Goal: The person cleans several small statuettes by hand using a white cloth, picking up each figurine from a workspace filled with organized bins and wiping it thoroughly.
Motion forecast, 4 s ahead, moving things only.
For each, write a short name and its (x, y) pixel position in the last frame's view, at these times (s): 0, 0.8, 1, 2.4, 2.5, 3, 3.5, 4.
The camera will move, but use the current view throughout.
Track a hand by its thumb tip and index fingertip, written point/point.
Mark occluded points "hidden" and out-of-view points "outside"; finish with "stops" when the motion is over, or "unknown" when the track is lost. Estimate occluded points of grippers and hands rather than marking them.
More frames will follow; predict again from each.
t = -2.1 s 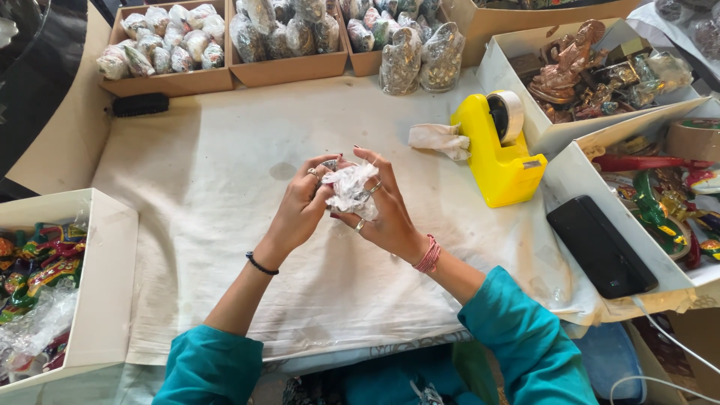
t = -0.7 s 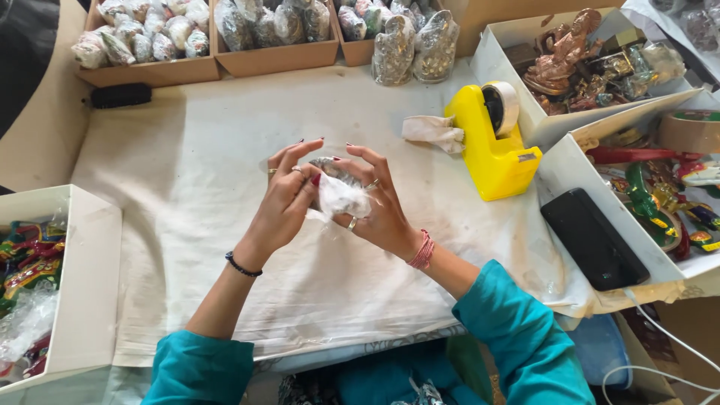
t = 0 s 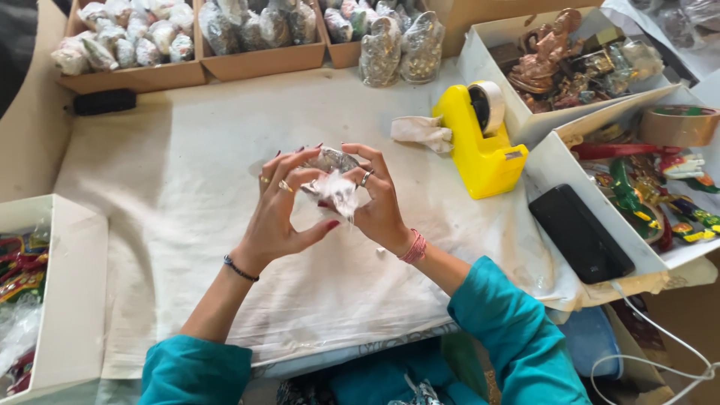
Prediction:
left hand: (325, 213)/(325, 178) (322, 199)/(324, 191) (322, 202)/(327, 194) (327, 208)/(340, 198) (328, 208)/(343, 199) (310, 214)/(337, 199) (348, 211)/(337, 193) (336, 187)/(330, 185)
right hand: (331, 198)/(334, 183) (328, 195)/(341, 168) (331, 194)/(345, 161) (363, 191)/(335, 158) (350, 186)/(333, 160) (339, 182)/(340, 157) (347, 176)/(353, 156) (347, 180)/(352, 151)

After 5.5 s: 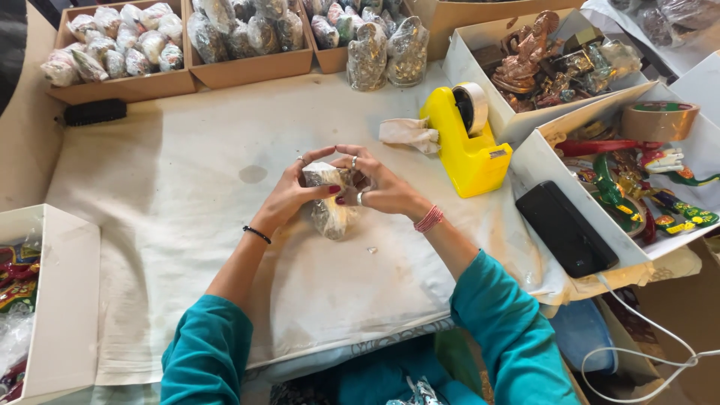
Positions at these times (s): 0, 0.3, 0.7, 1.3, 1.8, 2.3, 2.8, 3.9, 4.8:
strip of clear tape: hidden hidden hidden hidden (486, 122) (489, 122) (499, 143) hidden hidden
left hand: (334, 190)/(329, 148) (334, 184)/(332, 161) (335, 178)/(328, 162) (334, 180)/(325, 170) (334, 181)/(328, 168) (334, 183)/(326, 172) (334, 184)/(326, 173) (335, 183)/(327, 173) (325, 177)/(327, 170)
right hand: (342, 202)/(327, 168) (342, 198)/(332, 163) (343, 187)/(349, 131) (483, 129)/(501, 139) (489, 127)/(497, 136) (499, 123)/(500, 128) (507, 155)/(511, 161) (377, 194)/(373, 188) (333, 190)/(327, 178)

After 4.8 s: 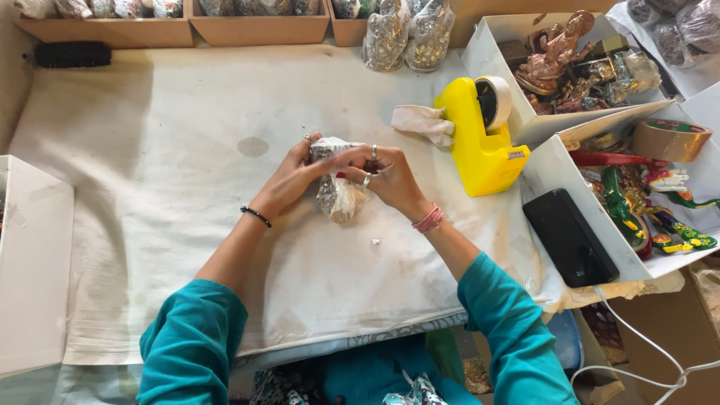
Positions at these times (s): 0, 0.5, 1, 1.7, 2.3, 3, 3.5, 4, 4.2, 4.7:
plastic-wrapped silver statuette: (339, 182) (341, 180) (343, 181) (341, 174) (341, 175) (319, 170) (344, 143) (345, 150) stops
left hand: (333, 157)/(334, 150) (337, 161)/(332, 139) (338, 163)/(337, 152) (324, 145)/(330, 146) (336, 154)/(334, 145) (317, 139)/(316, 128) (308, 132)/(323, 138) (305, 138)/(308, 116) (346, 169)/(333, 125) (351, 177)/(332, 143)
right hand: (342, 172)/(337, 159) (342, 171)/(345, 120) (345, 178)/(340, 124) (367, 153)/(349, 133) (359, 153)/(352, 134) (347, 171)/(325, 155) (355, 169)/(362, 141) (371, 165)/(356, 126) (372, 148)/(359, 135) (373, 147)/(372, 138)

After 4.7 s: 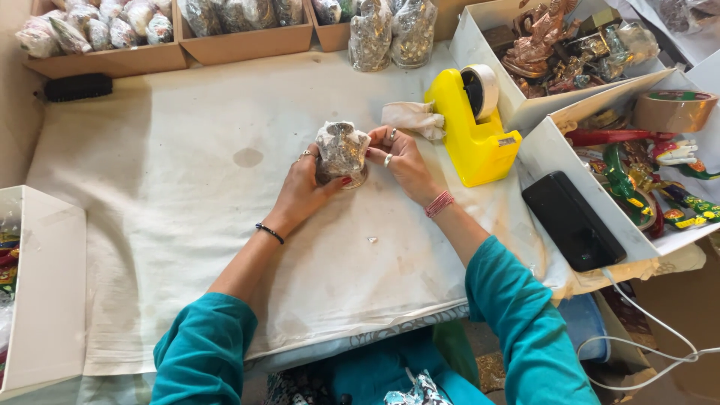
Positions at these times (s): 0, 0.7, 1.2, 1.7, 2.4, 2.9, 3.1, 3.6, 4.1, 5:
plastic-wrapped silver statuette: (341, 154) (342, 154) (342, 154) (343, 154) (344, 153) (343, 153) (343, 154) (345, 153) (339, 151) (323, 51)
left hand: (349, 181)/(328, 150) (349, 182)/(325, 154) (349, 181)/(325, 152) (348, 181)/(324, 158) (349, 181)/(326, 159) (349, 182)/(325, 156) (349, 182)/(326, 157) (351, 182)/(325, 156) (346, 177)/(319, 135) (342, 170)/(293, 121)
right hand: (369, 150)/(368, 141) (366, 155)/(366, 147) (370, 150)/(365, 146) (361, 152)/(369, 149) (362, 145)/(361, 138) (367, 147)/(357, 135) (367, 148)/(353, 140) (361, 148)/(354, 135) (353, 186)/(349, 154) (330, 75)/(328, 51)

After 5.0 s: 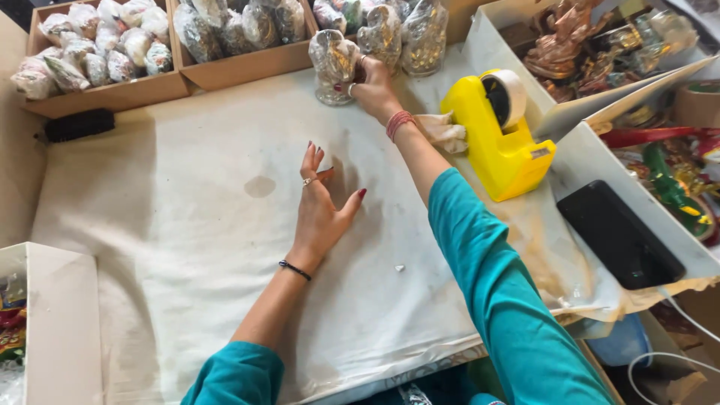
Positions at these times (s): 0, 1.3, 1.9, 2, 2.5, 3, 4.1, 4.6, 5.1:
copper statuette: (562, 39) (562, 39) (562, 39) (562, 39) (562, 39) (562, 39) (552, 28) (551, 29) (476, 16)
left hand: (361, 193)/(308, 145) (363, 189)/(315, 142) (362, 194)/(324, 145) (361, 197)/(331, 147) (358, 194)/(339, 151) (356, 197)/(339, 155) (356, 198)/(332, 152) stops
right hand: (338, 88)/(336, 62) (328, 125)/(344, 83) (326, 128)/(340, 88) (328, 133)/(339, 95) (349, 116)/(352, 108) (579, 31)/(613, 14) (549, 31)/(571, 34) (546, 37)/(566, 32) (505, 17)/outside

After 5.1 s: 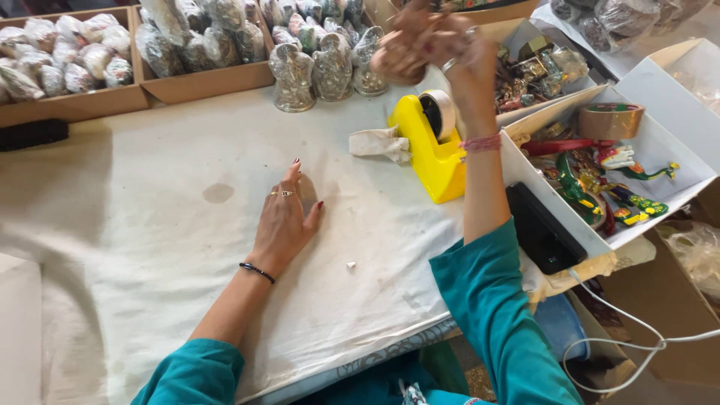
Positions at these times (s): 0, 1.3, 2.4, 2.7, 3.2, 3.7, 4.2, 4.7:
copper statuette: (406, 45) (285, 174) (288, 174) (285, 177) (285, 177) (287, 174) (282, 172) (290, 168)
white wiping cloth: (379, 144) (364, 145) (349, 186) (347, 195) (348, 206) (350, 130) (292, 156) (297, 150)
left hand: (319, 205)/(292, 163) (306, 197)/(286, 177) (337, 211)/(303, 192) (341, 211)/(327, 201) (323, 200)/(329, 198) (303, 193)/(293, 179) (302, 192)/(281, 173) (303, 192)/(279, 172)
right hand: (431, 46)/(435, 15) (373, 155)/(373, 133) (338, 165)/(342, 166) (335, 183)/(340, 173) (340, 215)/(341, 195) (341, 115)/(343, 109) (304, 182)/(300, 155) (313, 174)/(304, 157)

